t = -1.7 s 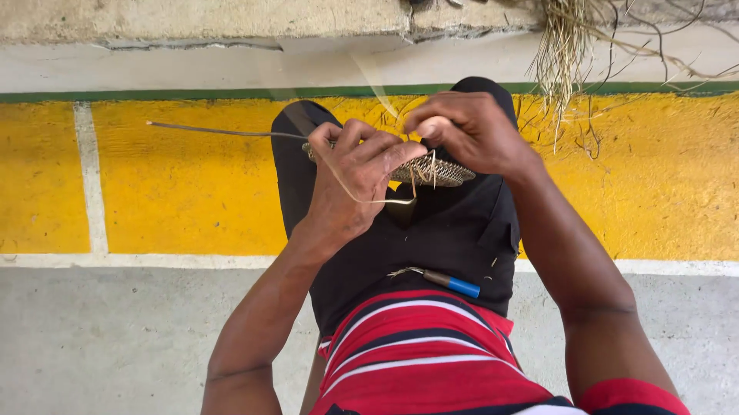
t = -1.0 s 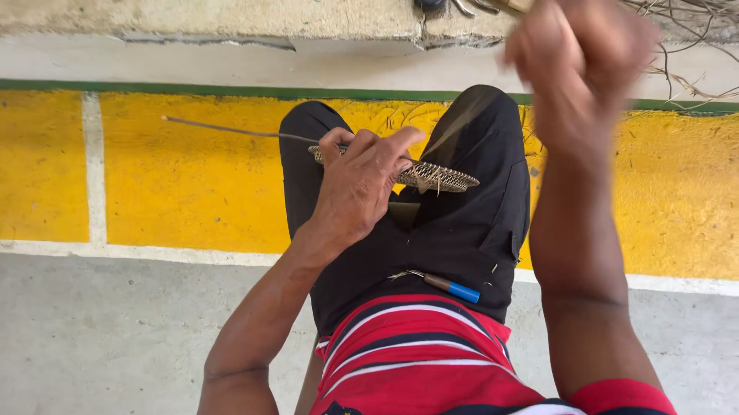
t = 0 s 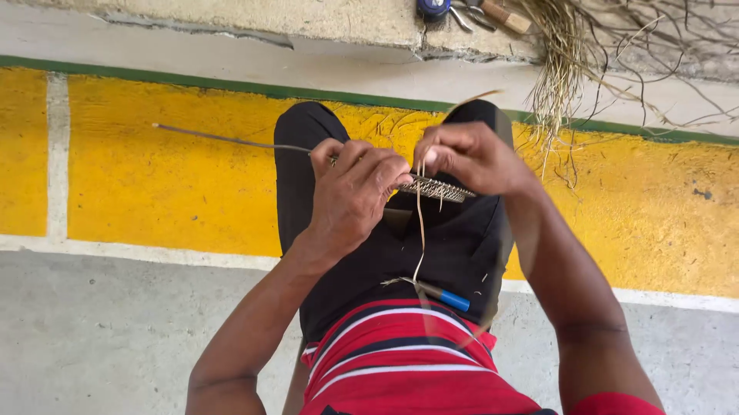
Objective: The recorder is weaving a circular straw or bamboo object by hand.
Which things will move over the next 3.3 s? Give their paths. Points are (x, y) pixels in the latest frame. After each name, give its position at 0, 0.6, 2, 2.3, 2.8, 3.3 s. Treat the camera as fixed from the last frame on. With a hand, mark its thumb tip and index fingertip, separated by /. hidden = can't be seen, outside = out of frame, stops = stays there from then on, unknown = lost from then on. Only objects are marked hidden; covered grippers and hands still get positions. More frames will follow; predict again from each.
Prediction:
round woven straw disc: (398, 180) (392, 166) stops
pale straw weaving strand: (421, 236) (429, 106) (445, 220) (443, 218) (449, 217) (480, 220)
left hand: (410, 175)/(404, 164) (409, 154)/(416, 145) (418, 135)/(412, 132) (416, 136)/(414, 133) (417, 142)/(416, 136) (420, 150)/(425, 138)
right hand: (429, 149)/(426, 156) (481, 23)/(479, 15) (430, 149)/(435, 145) (431, 151)/(434, 146) (455, 145)/(465, 147) (450, 143)/(449, 121)

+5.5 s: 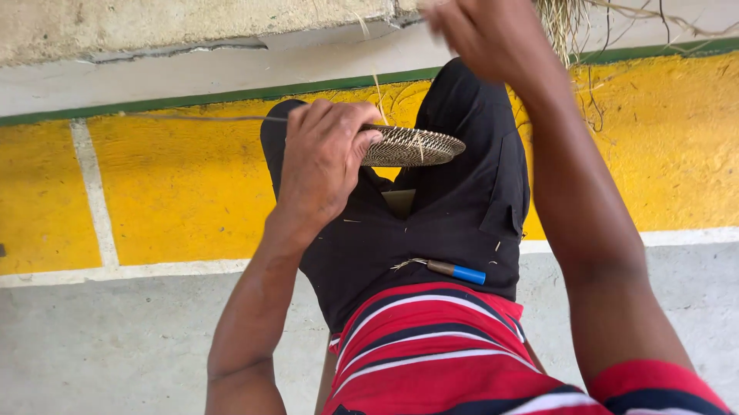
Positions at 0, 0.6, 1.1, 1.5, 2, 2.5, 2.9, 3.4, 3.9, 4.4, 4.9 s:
round woven straw disc: (379, 145) (382, 141) (389, 151) (387, 153) (388, 151) (382, 149) (381, 148) (391, 149) (392, 149) (391, 138) (393, 140)
blue-handled awl: (453, 271) (448, 269) (444, 190) (441, 189) (443, 186) (434, 180) (432, 180) (436, 186) (437, 189) (435, 168) (438, 183)
pale straw weaving strand: hidden (379, 56) (383, 77) (381, 82) (386, 81) (387, 81) (387, 80) (391, 85) (389, 87) (395, 79) (400, 83)
left hand: (380, 132)/(375, 108) (390, 107)/(382, 98) (412, 159)/(398, 132) (413, 163)/(401, 137) (412, 158)/(393, 132) (411, 153)/(387, 126) (404, 147)/(383, 121) (419, 152)/(407, 132) (414, 155)/(402, 131) (395, 177)/(374, 164) (406, 156)/(390, 137)

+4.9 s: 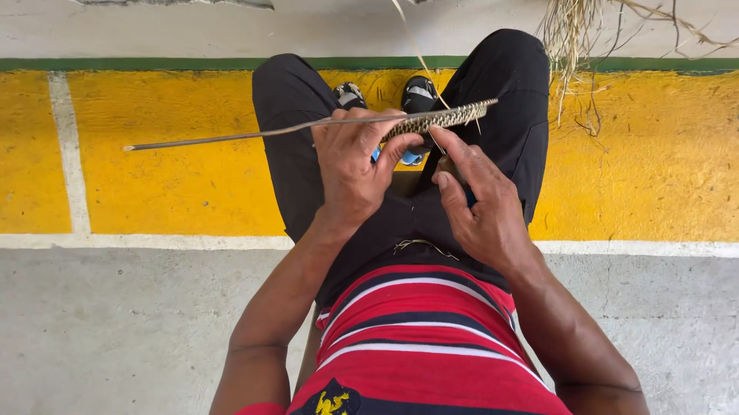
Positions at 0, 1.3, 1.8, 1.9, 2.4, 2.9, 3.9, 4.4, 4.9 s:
blue-handled awl: (453, 173) (450, 178) (448, 180) (446, 181) (448, 182) (445, 178) (440, 172) (431, 168) (424, 167)
left hand: (421, 142)/(407, 121) (423, 154)/(410, 130) (420, 157)/(406, 133) (422, 158)/(409, 135) (424, 159)/(413, 134) (422, 157)/(408, 133) (417, 148)/(399, 127) (412, 145)/(393, 124) (409, 146)/(388, 130)
right hand: (441, 177)/(437, 130) (437, 180)/(436, 139) (437, 188)/(432, 143) (437, 187)/(432, 143) (434, 182)/(433, 146) (433, 181)/(432, 145) (427, 178)/(422, 136) (423, 175)/(414, 133) (418, 175)/(405, 136)

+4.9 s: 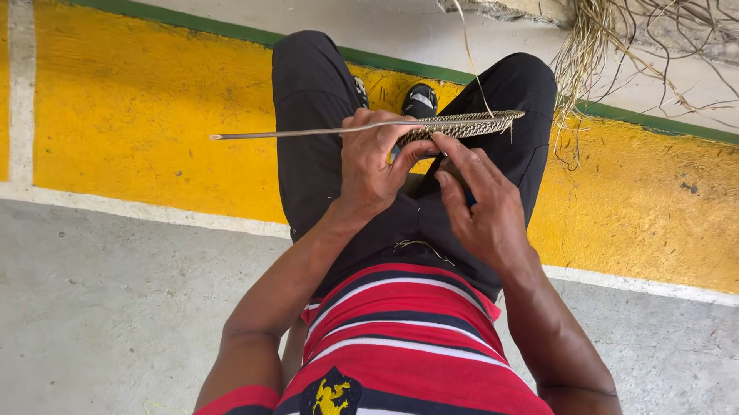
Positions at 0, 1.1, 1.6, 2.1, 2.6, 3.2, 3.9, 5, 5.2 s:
round woven straw disc: (436, 128) (433, 116) (424, 119) (437, 117) (438, 117) (436, 119) (450, 77) (442, 160) (436, 151)
blue-handled awl: (450, 171) (453, 164) (462, 164) (458, 160) (455, 156) (449, 164) (464, 230) (460, 264) (460, 264)
pale straw weaving strand: (471, 62) (472, 50) (498, 63) (505, 63) (504, 60) (501, 61) hidden (486, 103) (474, 86)
left hand: (434, 147)/(418, 127) (428, 143)/(423, 119) (446, 140)/(428, 116) (442, 140)/(431, 116) (441, 139)/(433, 112) (435, 135)/(429, 109) (424, 59)/(400, 19) (445, 167)/(447, 143) (434, 187)/(431, 165)
right hand: (440, 177)/(440, 136) (436, 172)/(434, 131) (454, 171)/(457, 131) (452, 169)/(455, 130) (454, 164)/(451, 128) (443, 165)/(446, 124) (456, 242)/(454, 212) (486, 177)/(495, 166) (471, 194)/(485, 180)

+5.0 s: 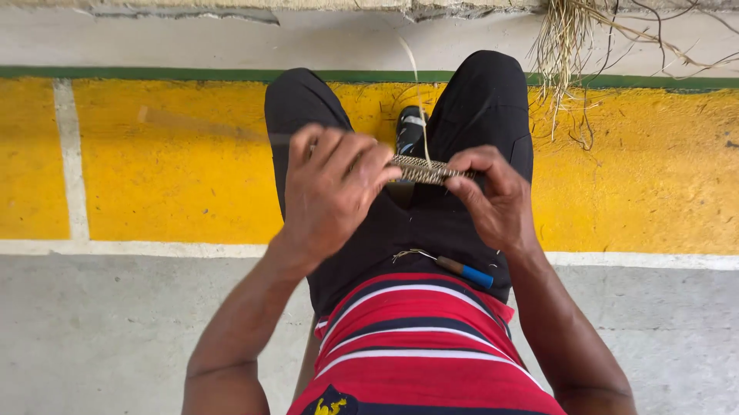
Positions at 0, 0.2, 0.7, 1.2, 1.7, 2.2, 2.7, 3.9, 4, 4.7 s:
round woven straw disc: (398, 168) (393, 161) (390, 154) (384, 139) (384, 143) (382, 135) (381, 136) (387, 140) (386, 140) (380, 142)
pale straw weaving strand: (420, 110) (412, 96) (413, 89) (416, 108) (483, 48) (461, 78) (442, 105) (446, 81) (498, 58) (478, 28)
left hand: (398, 175)/(391, 153) (396, 195)/(385, 175) (401, 190)/(393, 178) (418, 122)/(415, 113) (423, 107)/(414, 102) (424, 100)/(418, 89) (435, 116)/(424, 94) (433, 132)/(425, 108) (435, 144)/(424, 108) (428, 127)/(419, 107)
right hand: (450, 177)/(457, 165) (438, 196)/(448, 179) (429, 182)/(445, 170) (432, 85)/(427, 92) outside unknown

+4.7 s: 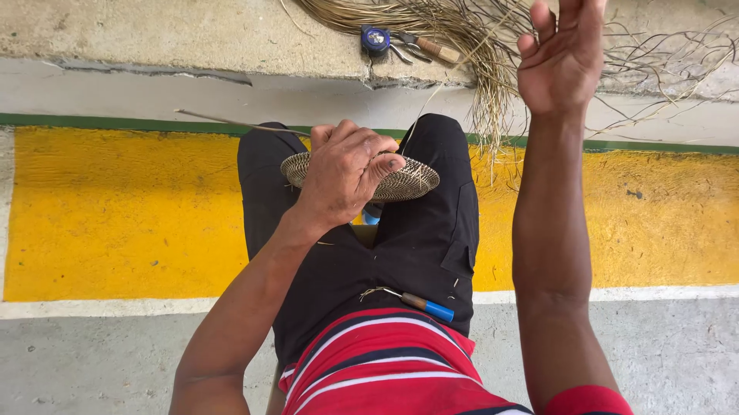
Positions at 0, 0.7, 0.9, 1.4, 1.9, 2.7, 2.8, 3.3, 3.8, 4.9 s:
pale straw weaving strand: (436, 92) (424, 104) (413, 93) (431, 115) (413, 103) (408, 103) (416, 100) (407, 149) (412, 114) (429, 101)
left hand: (402, 163)/(394, 148) (399, 148)/(393, 145) (393, 138)/(387, 139) (397, 153)/(394, 151) (385, 159)/(382, 150) (384, 158)/(381, 155) (382, 162)/(382, 158) (384, 174)/(382, 167) (382, 174)/(386, 169) (377, 158)/(375, 154)
right hand: outside (428, 181)/(420, 182) (556, 224)/(547, 228) (484, 195)/(496, 190) (415, 178)/(420, 178) (401, 174)/(406, 165) (414, 162)/(411, 152) (404, 135)/(398, 140) (432, 45)/(422, 72) (414, 175)/(422, 174)

